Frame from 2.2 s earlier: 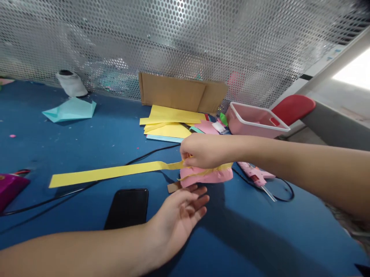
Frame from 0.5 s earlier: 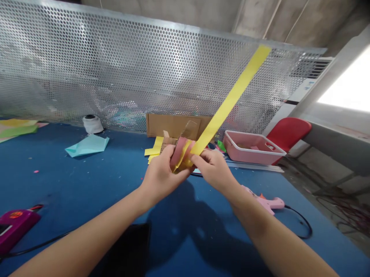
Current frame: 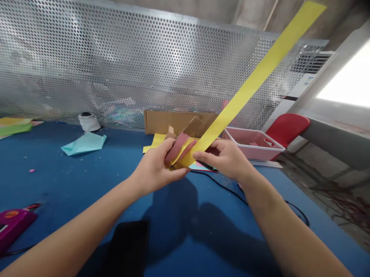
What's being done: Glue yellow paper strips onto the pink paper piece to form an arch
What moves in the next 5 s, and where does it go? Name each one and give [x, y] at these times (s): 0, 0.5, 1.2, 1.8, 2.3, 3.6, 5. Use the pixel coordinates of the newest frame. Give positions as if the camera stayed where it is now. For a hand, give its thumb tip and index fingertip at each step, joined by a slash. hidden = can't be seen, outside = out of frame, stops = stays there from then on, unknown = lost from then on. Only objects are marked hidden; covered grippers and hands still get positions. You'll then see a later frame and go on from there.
pink paper and cardboard craft piece: [182, 149] [182, 154] [181, 151] [172, 145] [176, 148] stops
long yellow paper strip: [251, 85] [251, 117] [239, 122] [208, 134] [203, 142] [207, 142] [206, 139]
pink hot glue gun: [251, 196] [251, 196] [251, 196] [256, 196] hidden [220, 182] [222, 182]
left hand: [189, 169]/[183, 150] [191, 177]/[189, 149] [187, 169]/[183, 147] [179, 162]/[172, 143] [181, 167]/[174, 149] [183, 171]/[176, 153] [181, 167]/[174, 148]
right hand: [193, 155]/[193, 151] [199, 168]/[203, 146] [199, 161]/[200, 142] [269, 196]/[258, 193] unknown

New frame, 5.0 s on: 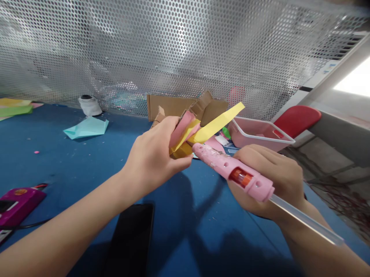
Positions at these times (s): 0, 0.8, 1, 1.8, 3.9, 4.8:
pink paper and cardboard craft piece: [185, 134] [184, 132] [192, 140] [203, 143] [195, 148] [189, 138]
long yellow paper strip: [219, 123] [223, 103] [246, 67] [216, 61] [282, 100] [225, 83]
pink hot glue gun: [233, 170] hidden hidden [236, 178] [254, 182] hidden
left hand: [189, 153]/[182, 133] [194, 141]/[183, 125] [188, 130]/[188, 127] [193, 137]/[195, 137] [192, 157]/[199, 134] [193, 143]/[186, 128]

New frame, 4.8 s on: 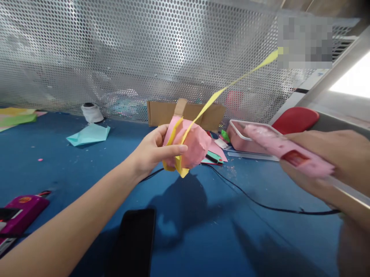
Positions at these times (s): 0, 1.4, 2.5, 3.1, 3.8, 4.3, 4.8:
pink paper and cardboard craft piece: [187, 144] [195, 154] [226, 189] [215, 173] [216, 174] [214, 168] [213, 166]
long yellow paper strip: [219, 94] [224, 46] [165, 152] [164, 89] [148, 73] [116, 48] [131, 35]
left hand: [191, 149]/[185, 135] [206, 156]/[201, 144] [226, 181]/[224, 174] [212, 152]/[211, 150] [214, 153]/[214, 151] [209, 150]/[220, 148] [211, 149]/[224, 151]

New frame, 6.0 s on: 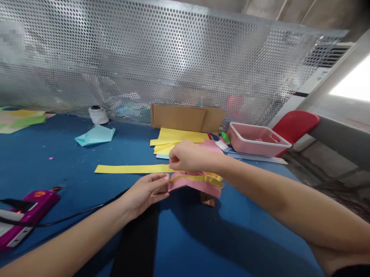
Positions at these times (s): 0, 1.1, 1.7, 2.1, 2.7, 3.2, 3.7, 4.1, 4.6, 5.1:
pink paper and cardboard craft piece: [197, 183] [205, 196] [212, 196] [213, 167] [204, 156] [213, 159] [221, 191] [216, 199] [212, 197] [207, 192]
long yellow paper strip: [136, 168] [113, 199] [130, 196] [188, 110] [178, 52] [173, 82] [108, 197] [153, 128] [133, 135] [153, 139]
left hand: [173, 177]/[171, 179] [179, 183]/[176, 185] [191, 204]/[188, 201] [198, 153]/[203, 148] [201, 141]/[201, 140] [206, 146]/[211, 141] [207, 176]/[213, 178] [202, 185]/[198, 184] [214, 176]/[220, 174] [202, 174]/[201, 182]
right hand: [178, 165]/[181, 171] [179, 183]/[185, 186] [192, 177]/[193, 182] [213, 144]/[218, 149] [216, 140]/[219, 149] [217, 143]/[221, 153] [233, 173]/[227, 175] [221, 180]/[222, 184] [216, 176]/[216, 181] [210, 177]/[211, 183]

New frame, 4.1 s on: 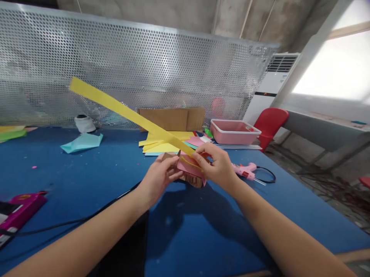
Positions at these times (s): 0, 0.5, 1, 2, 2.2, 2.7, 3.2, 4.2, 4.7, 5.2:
pink paper and cardboard craft piece: [191, 168] [187, 168] [184, 166] [187, 167] [187, 166] [185, 166] [184, 167] [184, 168] [189, 160] [190, 151]
long yellow paper strip: [133, 116] [116, 121] [134, 126] [128, 127] [126, 129] [126, 119] [96, 150] [121, 134] [115, 115] [187, 86]
left hand: [178, 159]/[175, 159] [185, 148]/[191, 147] [179, 153]/[179, 159] [177, 150]/[179, 156] [178, 148]/[183, 153] [178, 148]/[182, 151] [177, 153]/[183, 152] [176, 152]/[181, 155] [187, 196]/[182, 190] unknown
right hand: [194, 154]/[195, 158] [189, 151]/[190, 156] [185, 153]/[187, 159] [188, 155]/[189, 159] [187, 155]/[189, 159] [184, 156]/[185, 159] [184, 157]/[183, 156] [184, 157]/[183, 160] [190, 146]/[193, 149] [198, 139]/[204, 144]

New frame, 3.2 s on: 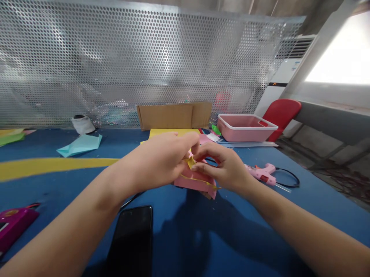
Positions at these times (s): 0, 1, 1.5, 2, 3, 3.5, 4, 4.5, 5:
pink paper and cardboard craft piece: [195, 179] [194, 180] [201, 169] [201, 156] [197, 145] [197, 145] [195, 143] [198, 144] [198, 145]
long yellow paper strip: [75, 164] [111, 140] [102, 115] [196, 70] [273, 66] [276, 77] [274, 90] [279, 82] [274, 83]
left hand: [185, 161]/[193, 159] [184, 160]/[190, 162] [200, 217]/[192, 205] unknown
right hand: [193, 164]/[193, 163] [194, 165]/[193, 169] [201, 150]/[204, 154] [212, 141]/[220, 148] [211, 143]/[215, 158] [210, 145]/[211, 160] [207, 150]/[205, 138] [208, 155]/[208, 140] [210, 153]/[208, 142]

